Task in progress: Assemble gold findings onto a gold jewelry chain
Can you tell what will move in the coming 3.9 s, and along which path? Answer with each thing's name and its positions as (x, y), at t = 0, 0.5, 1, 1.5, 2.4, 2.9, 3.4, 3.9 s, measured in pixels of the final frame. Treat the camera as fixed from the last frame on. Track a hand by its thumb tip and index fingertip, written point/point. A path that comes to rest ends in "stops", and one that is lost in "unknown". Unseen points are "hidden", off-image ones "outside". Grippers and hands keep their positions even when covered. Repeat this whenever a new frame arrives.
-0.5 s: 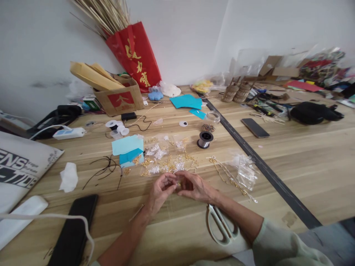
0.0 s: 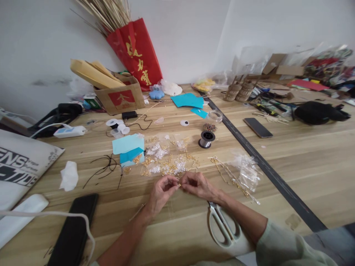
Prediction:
scissors with pale handles: (220, 220) (220, 220) (220, 220) (220, 220) (216, 213) (212, 211) (206, 209) (200, 205)
left hand: (181, 188)/(178, 183) (183, 191)/(180, 190) (181, 190)/(179, 188) (180, 189)/(177, 191) (178, 192)/(175, 191) (176, 191)/(177, 189) (173, 186)/(173, 185) (172, 186)/(171, 186)
right hand: (181, 187)/(183, 188) (181, 187)/(181, 189) (182, 184)/(182, 187) (183, 182)/(183, 187) (225, 223)/(211, 201) unknown

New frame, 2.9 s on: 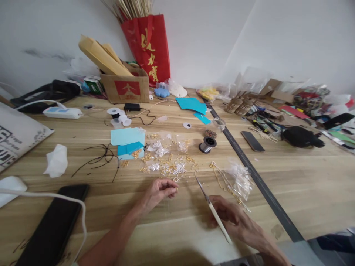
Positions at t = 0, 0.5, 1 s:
scissors with pale handles: (209, 214) (205, 211) (198, 206)
left hand: (178, 190)/(177, 189) (175, 185)/(173, 184) (174, 185)/(172, 185)

